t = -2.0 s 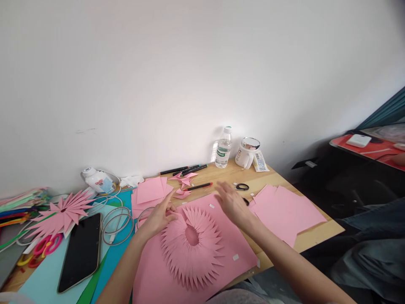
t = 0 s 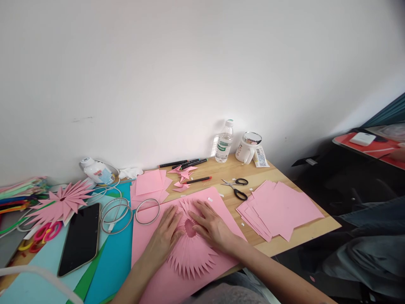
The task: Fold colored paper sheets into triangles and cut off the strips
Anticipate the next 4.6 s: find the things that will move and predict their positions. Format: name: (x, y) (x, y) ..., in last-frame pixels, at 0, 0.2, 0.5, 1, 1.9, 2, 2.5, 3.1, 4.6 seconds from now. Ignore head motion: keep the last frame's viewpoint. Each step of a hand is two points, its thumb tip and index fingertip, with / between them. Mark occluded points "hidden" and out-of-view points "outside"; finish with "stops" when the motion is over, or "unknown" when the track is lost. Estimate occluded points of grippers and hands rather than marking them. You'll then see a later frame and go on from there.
large pink folded-paper rosette: (190, 232) (191, 232) (191, 233) (191, 233) (190, 233) (190, 232) (190, 232) (190, 233) (192, 243)
left hand: (180, 230)/(183, 213) (181, 230)/(183, 213) (182, 230)/(185, 214) (182, 231)/(182, 220) (183, 230)/(184, 218) (183, 230)/(184, 218) (183, 231)/(186, 220) (186, 229)/(189, 221) (183, 214)/(179, 212)
right hand: (195, 227)/(189, 214) (195, 227)/(188, 214) (194, 228)/(188, 215) (194, 229)/(188, 216) (193, 232)/(191, 218) (192, 232)/(191, 219) (191, 234)/(190, 218) (192, 233)/(188, 211) (185, 215)/(194, 213)

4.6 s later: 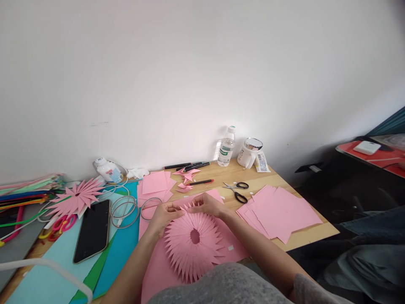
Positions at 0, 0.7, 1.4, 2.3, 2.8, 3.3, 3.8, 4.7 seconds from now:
large pink folded-paper rosette: (194, 239) (194, 239) (194, 237) (188, 230) (191, 214) (191, 216) (192, 221) (190, 220)
left hand: (186, 212)/(182, 210) (191, 214)/(184, 221) (191, 216)/(183, 218) (184, 214)/(180, 207) (180, 207)/(177, 203) (182, 207)/(178, 203) (172, 206)/(178, 208) (178, 215)/(178, 214)
right hand: (188, 212)/(197, 212) (188, 210)/(197, 214) (187, 209)/(194, 212) (204, 220)/(202, 203) (199, 203)/(200, 193) (195, 203)/(195, 195) (195, 207)/(191, 196) (202, 205)/(204, 200)

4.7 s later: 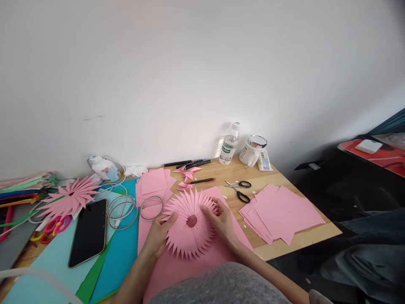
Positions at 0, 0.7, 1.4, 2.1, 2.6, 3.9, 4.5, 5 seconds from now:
large pink folded-paper rosette: (192, 222) (184, 206) (189, 212) (192, 222) (193, 226) stops
left hand: (180, 218)/(179, 216) (169, 204)/(169, 209) (176, 206)/(176, 204) (176, 209)/(173, 208) (185, 241)/(180, 216) (186, 236)/(190, 221) (188, 234)/(193, 219) (190, 230)/(192, 216)
right hand: (205, 206)/(206, 200) (219, 195)/(214, 176) (203, 208)/(201, 197) (201, 200)/(196, 187) (203, 215)/(199, 210) (196, 215)/(189, 210) (195, 215)/(189, 210) (194, 216)/(187, 204)

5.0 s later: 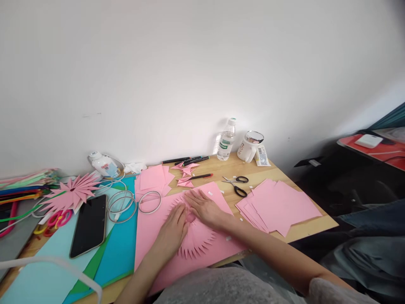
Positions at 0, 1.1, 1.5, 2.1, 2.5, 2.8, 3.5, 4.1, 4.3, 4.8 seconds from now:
large pink folded-paper rosette: (190, 220) (195, 219) (195, 218) (195, 219) (195, 219) (194, 218) (191, 218) (193, 211) (189, 191) (189, 220)
left hand: (186, 223)/(189, 210) (196, 217)/(197, 203) (196, 216)/(196, 202) (194, 219)/(195, 201) (194, 219)/(195, 202) (190, 213)/(184, 193) (164, 220)/(160, 213) (174, 213)/(168, 204) (166, 196)/(161, 184) (170, 243)/(181, 237)
right hand: (191, 209)/(184, 199) (202, 218)/(195, 203) (200, 217)/(198, 197) (195, 230)/(197, 205) (194, 229)/(195, 205) (199, 224)/(202, 199) (214, 204)/(216, 204) (211, 201)/(214, 196) (213, 187)/(215, 183) (215, 214)/(211, 219)

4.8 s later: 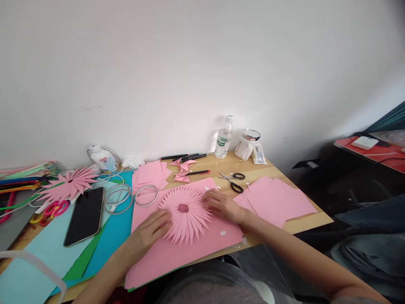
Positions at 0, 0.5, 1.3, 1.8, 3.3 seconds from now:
left hand: (163, 232)/(175, 227) (177, 220)/(174, 194) (186, 218)/(184, 199) (180, 219)/(176, 191) (152, 205)/(153, 203)
right hand: (209, 206)/(205, 212) (198, 217)/(189, 194) (188, 226)/(183, 199) (187, 229)/(181, 194) (210, 200)/(210, 199)

